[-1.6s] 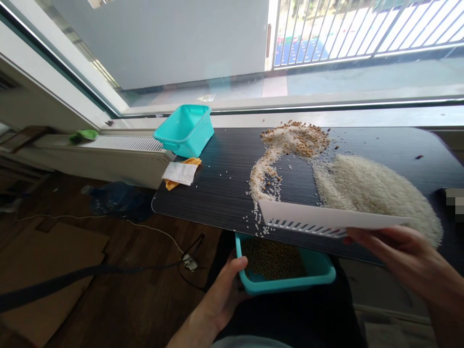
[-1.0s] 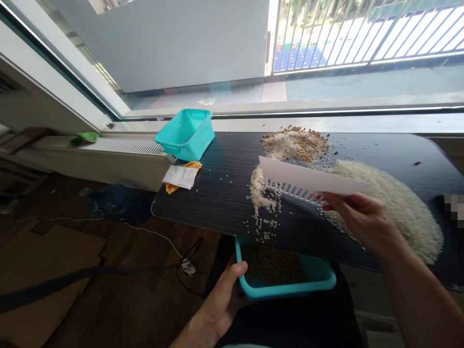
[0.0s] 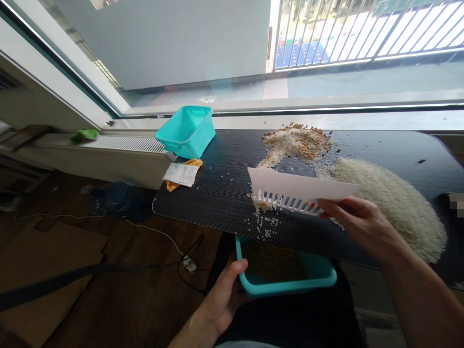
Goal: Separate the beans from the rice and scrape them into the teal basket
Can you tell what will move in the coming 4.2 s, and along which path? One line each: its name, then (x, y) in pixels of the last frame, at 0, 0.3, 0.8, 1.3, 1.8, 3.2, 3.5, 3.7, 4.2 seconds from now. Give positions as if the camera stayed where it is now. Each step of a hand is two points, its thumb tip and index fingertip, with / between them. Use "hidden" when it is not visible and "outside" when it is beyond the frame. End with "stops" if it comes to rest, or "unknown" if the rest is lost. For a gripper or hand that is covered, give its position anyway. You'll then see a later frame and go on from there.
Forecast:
white slotted plastic scraper: (296, 190) (297, 193) (298, 199) (296, 207) (295, 214) (281, 223) (324, 215) (310, 208) (325, 198)
right hand: (318, 203)/(314, 204) (322, 207)/(322, 211) (322, 211)/(320, 213) (324, 217)/(321, 221) (323, 222)/(322, 231) (296, 244)/(290, 241) (337, 242)/(333, 245) (321, 235)/(317, 241) (333, 226)/(331, 228)

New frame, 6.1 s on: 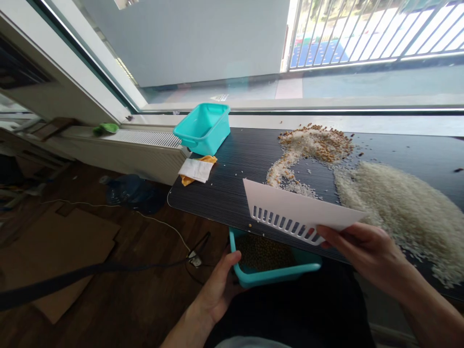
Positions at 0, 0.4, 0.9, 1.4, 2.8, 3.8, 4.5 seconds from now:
white slotted plastic scraper: (294, 212) (285, 221) (326, 214) (344, 201) (331, 178) (327, 193) (326, 198)
teal basket with beans: (272, 257) (268, 259) (269, 257) (280, 262) (291, 265) stops
left hand: (239, 251)/(244, 247) (234, 250)/(242, 247) (236, 250)/(243, 247) (248, 251)/(252, 246) (256, 252)/(260, 250) stops
right hand: (315, 231)/(312, 235) (302, 244)/(300, 250) (333, 245)/(330, 247) (346, 226)/(344, 232) (345, 198)/(340, 201) (348, 215)/(349, 221) (349, 218)/(350, 225)

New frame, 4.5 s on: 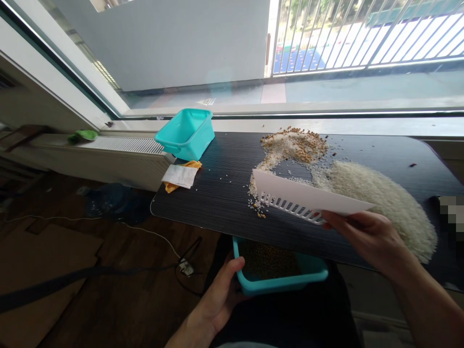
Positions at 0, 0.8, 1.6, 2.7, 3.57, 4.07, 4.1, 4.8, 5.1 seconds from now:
white slotted plastic scraper: (302, 197) (290, 206) (258, 230) (280, 180) (292, 192) (307, 204) (308, 205) (280, 207) (301, 209)
teal basket with beans: (278, 266) (266, 261) (254, 260) (266, 259) stops
left hand: (241, 256)/(248, 249) (232, 256)/(239, 250) (221, 253)/(232, 250) (231, 253)/(237, 247) (233, 254)/(240, 250) stops
right hand: (320, 215)/(324, 221) (310, 221)/(313, 226) (279, 237)/(275, 242) (299, 193)/(300, 198) (310, 208)/(309, 211) (325, 218)/(329, 224) (326, 220)/(330, 226) (298, 218)/(297, 216) (319, 222)/(323, 228)

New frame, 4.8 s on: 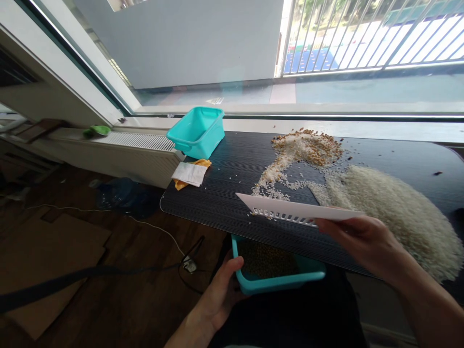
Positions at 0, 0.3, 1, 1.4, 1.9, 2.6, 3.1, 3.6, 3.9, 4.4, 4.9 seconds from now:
white slotted plastic scraper: (293, 211) (316, 214) (291, 220) (289, 204) (361, 191) (354, 173) (274, 161) (282, 186) (285, 199) (310, 212) (331, 220)
teal basket with beans: (276, 264) (275, 264) (273, 265) (270, 264) (275, 268) (277, 264) (276, 264) (278, 265) (282, 267) (289, 271) (290, 272)
left hand: (240, 256)/(248, 251) (240, 255)/(249, 252) (240, 256)/(247, 249) (238, 255)/(244, 251) (236, 253)/(245, 250) (238, 252)/(246, 250) (239, 251)/(248, 250) (243, 254)/(248, 248) (244, 256)/(250, 251) (251, 259)/(259, 256) (251, 259)/(261, 257)
right hand: (313, 224)/(311, 220) (337, 229)/(340, 235) (306, 243)/(300, 245) (295, 227)/(291, 227) (361, 214)/(355, 219) (355, 196)/(349, 198) (293, 168)/(286, 165) (305, 189)/(293, 186) (313, 200)/(299, 198) (333, 216)/(322, 213) (347, 228)/(334, 221)

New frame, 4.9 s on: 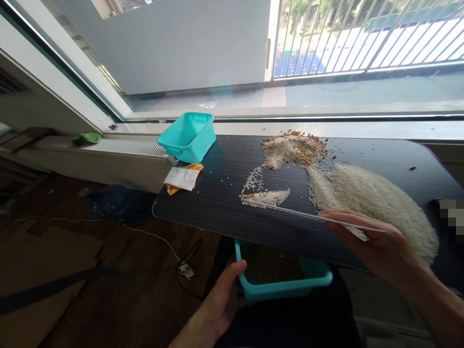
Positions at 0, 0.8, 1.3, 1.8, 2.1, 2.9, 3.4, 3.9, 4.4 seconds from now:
white slotted plastic scraper: (315, 217) (289, 225) (284, 191) (279, 192) (268, 187) (277, 196) (277, 203) (297, 221) (271, 215)
teal basket with beans: (281, 270) (276, 267) (266, 264) (264, 263) (263, 262) (265, 263) (265, 262) (264, 262) (260, 262)
left hand: (243, 259)/(254, 257) (239, 259)/(246, 251) (231, 258)/(241, 254) (230, 257)/(239, 254) (229, 256)/(238, 252) (231, 256)/(240, 253) (230, 256)/(239, 251) (229, 257)/(241, 253) (227, 258)/(235, 253)
right hand: (329, 223)/(318, 218) (307, 231)/(297, 228) (303, 201)/(295, 201) (299, 203)/(295, 204) (287, 197)/(286, 200) (296, 209)/(293, 211) (294, 217)/(292, 217) (316, 241)/(312, 237) (289, 233)/(284, 228)

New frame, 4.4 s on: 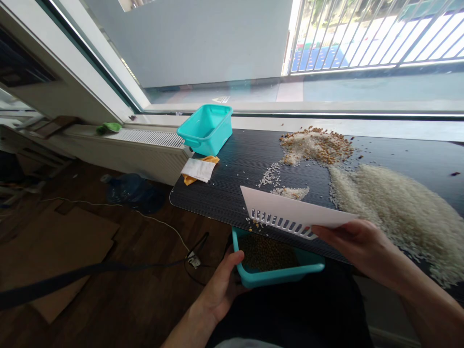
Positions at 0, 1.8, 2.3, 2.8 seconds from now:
white slotted plastic scraper: (291, 212) (348, 189) (339, 187) (341, 189)
teal basket with beans: (276, 258) (294, 267) stops
left hand: (242, 251)/(248, 247) (255, 257)/(259, 249) stops
right hand: (311, 232)/(304, 227) (362, 212)/(359, 214) (357, 208)/(352, 205) (362, 208)/(358, 209)

